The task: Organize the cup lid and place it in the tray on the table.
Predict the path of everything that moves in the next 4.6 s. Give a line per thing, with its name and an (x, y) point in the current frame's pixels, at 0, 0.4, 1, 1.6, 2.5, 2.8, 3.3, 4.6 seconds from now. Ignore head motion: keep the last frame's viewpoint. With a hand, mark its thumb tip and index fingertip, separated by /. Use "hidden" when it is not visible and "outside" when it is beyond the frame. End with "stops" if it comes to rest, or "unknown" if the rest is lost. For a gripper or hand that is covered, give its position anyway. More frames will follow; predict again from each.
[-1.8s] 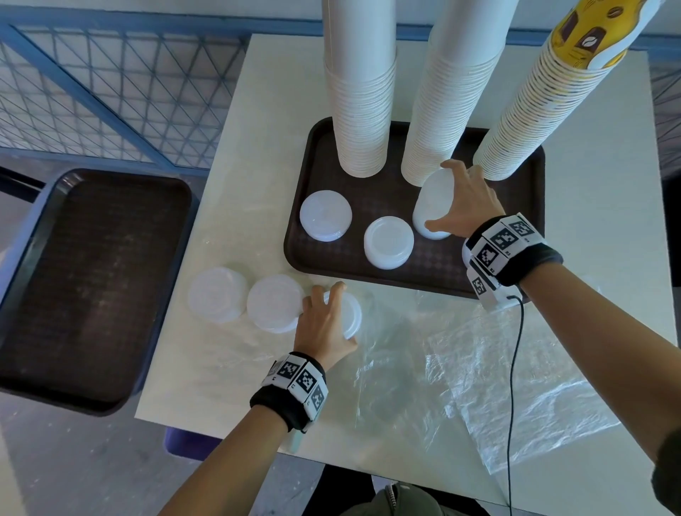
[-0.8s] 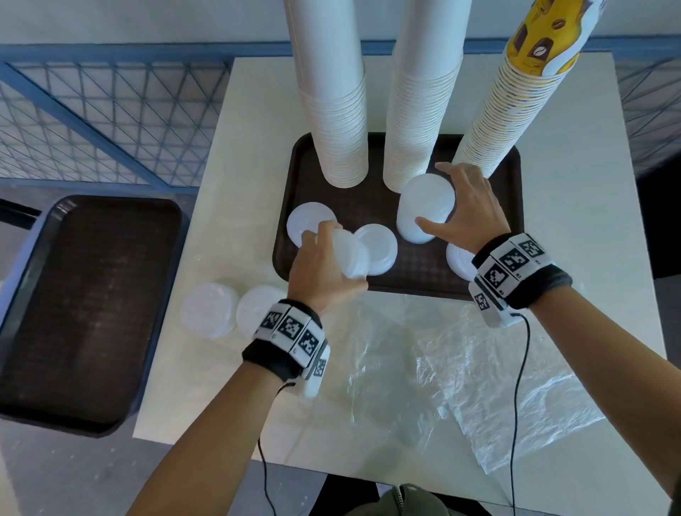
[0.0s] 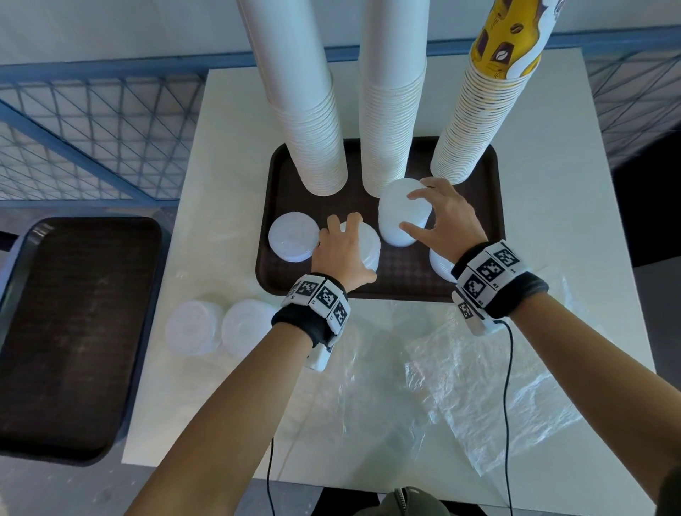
short stack of white cup lids: (194, 327) (194, 327) (194, 326) (205, 323) (166, 288) (234, 245) (297, 228) (303, 230)
stack of translucent cup lids: (248, 327) (248, 327) (237, 334) (244, 334) (277, 335) (349, 337) (445, 299) (456, 252)
left hand: (372, 275)/(357, 218) (318, 258)/(293, 228) (215, 352)/(180, 292) (223, 348)/(201, 295) (197, 305)/(159, 264) (256, 272)/(230, 213) (309, 260)/(297, 203) (315, 263)/(299, 207)
right hand: (402, 226)/(410, 196) (372, 239)/(380, 209) (252, 363)/(233, 301) (255, 363)/(238, 304) (273, 367)/(268, 301) (334, 372)/(343, 301) (425, 331)/(452, 267) (439, 277)/(464, 222)

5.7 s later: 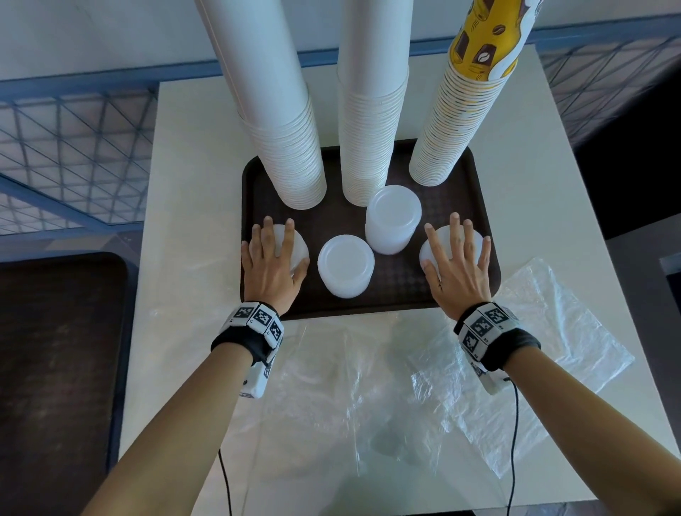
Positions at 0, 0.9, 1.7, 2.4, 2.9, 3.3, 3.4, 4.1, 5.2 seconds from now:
stack of white cup lids: (346, 264) (346, 264) (351, 263) (350, 275) (353, 275) (354, 274) (355, 275) (346, 275) (346, 275)
tall stack of white cup lids: (393, 219) (393, 219) (385, 227) (396, 270) (394, 272) (394, 272) (393, 272) (400, 271) (400, 271)
left hand: (306, 262)/(288, 224) (293, 234)/(275, 197) (362, 265)/(346, 231) (361, 285)/(345, 244) (366, 285)/(342, 236) (366, 282)/(342, 234) (366, 282)/(342, 234) (367, 258)/(335, 217) (386, 64)/outside
right hand: (426, 260)/(429, 228) (441, 246)/(456, 203) (382, 237)/(384, 186) (388, 284)/(398, 223) (385, 288)/(393, 232) (384, 285)/(391, 233) (385, 285)/(391, 234) (408, 259)/(418, 215) (446, 91)/(481, 45)

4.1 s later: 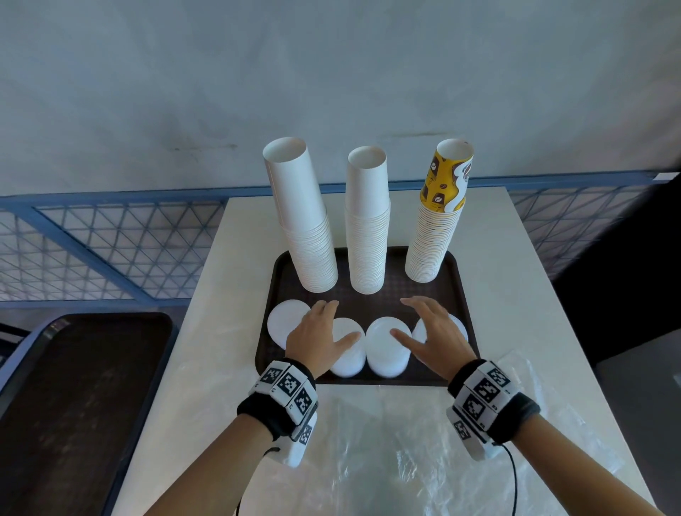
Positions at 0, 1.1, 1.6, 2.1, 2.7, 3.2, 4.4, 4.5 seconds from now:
cup stack with yellow top cup: (438, 213) (436, 215) (416, 217) (410, 220) (410, 218) (410, 219) (411, 227) (410, 227)
left hand: (358, 329)/(337, 296) (373, 201)/(377, 154) (372, 197)/(372, 150) (378, 176)/(359, 112) (370, 175)/(360, 113) (380, 185)/(374, 150) (313, 188)/(295, 140) (315, 185)/(297, 141)
right hand: (391, 333)/(400, 299) (419, 217)/(444, 190) (401, 218)/(424, 193) (395, 221)/(417, 193) (390, 213)/(412, 184) (394, 214)/(411, 186) (398, 226)/(418, 198) (397, 226)/(418, 198)

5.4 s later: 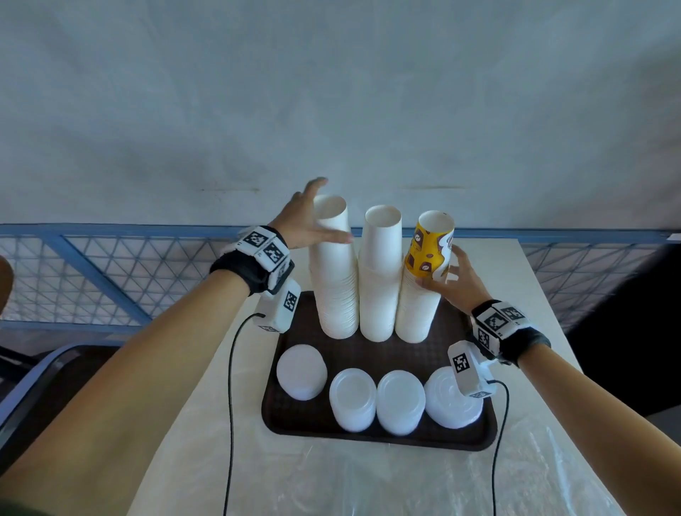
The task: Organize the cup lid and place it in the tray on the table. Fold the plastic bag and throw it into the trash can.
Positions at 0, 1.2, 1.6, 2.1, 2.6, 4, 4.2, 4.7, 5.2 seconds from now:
short stack of white cup lids: (302, 371) (317, 366) (342, 357) (353, 355) stops
stack of translucent cup lids: (453, 398) (444, 374) (420, 358) (401, 354) (403, 355) stops
crinkled clear plastic bag: (527, 473) (527, 473) (527, 473) (527, 473) (527, 473) (527, 473) (527, 473) (527, 473) outside
left hand: (350, 237)/(324, 182) (323, 366)/(301, 354) (345, 356)/(327, 348) (354, 356)/(342, 353) (362, 354)/(344, 357) (350, 321)/(337, 298) (371, 338)/(363, 288) outside outside
right hand: (416, 280)/(446, 248) (445, 378)/(463, 367) (420, 361)/(435, 347) (401, 357)/(411, 343) (404, 357)/(412, 355) (441, 312)/(446, 328) (470, 348)/(463, 344) outside outside

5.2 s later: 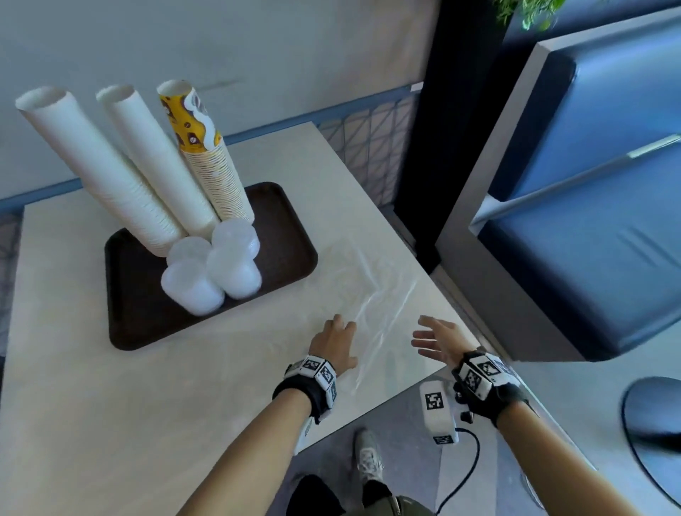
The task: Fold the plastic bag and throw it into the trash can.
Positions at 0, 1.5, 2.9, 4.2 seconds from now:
crinkled clear plastic bag: (367, 303) (391, 323) (312, 380) (328, 370)
left hand: (355, 356)/(350, 329) (362, 305)/(359, 306) (275, 424)/(287, 408) (77, 343)/(66, 319)
right hand: (418, 321)/(416, 328) (410, 308)/(398, 304) (297, 328)/(277, 353) (312, 357)/(308, 350)

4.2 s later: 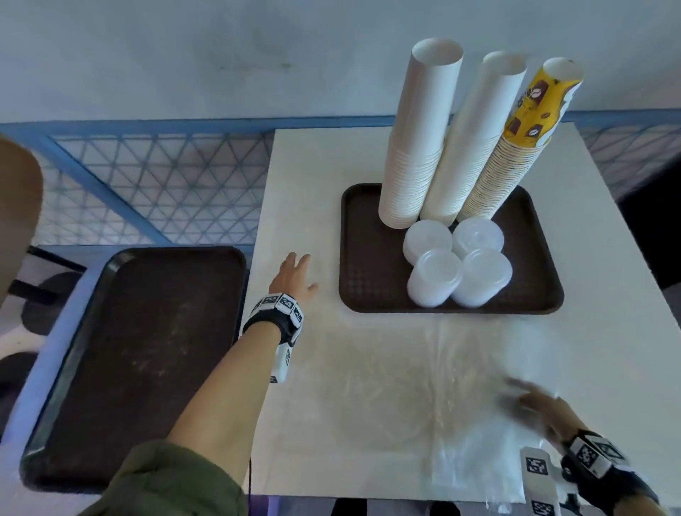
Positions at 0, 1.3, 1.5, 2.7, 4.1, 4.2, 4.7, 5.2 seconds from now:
crinkled clear plastic bag: (495, 404) (505, 415) (503, 410) (497, 409) stops
left hand: (313, 283)/(307, 256) (298, 276)/(286, 274) (296, 274)/(289, 260) (308, 351)/(301, 357) (306, 389)/(309, 373) (311, 375)/(311, 367) (311, 345)/(310, 345) (350, 406)/(344, 412)
right hand: (521, 402)/(510, 388) (520, 406)/(518, 407) (522, 414)/(518, 406) (514, 415)/(513, 396) (518, 419)/(510, 397) stops

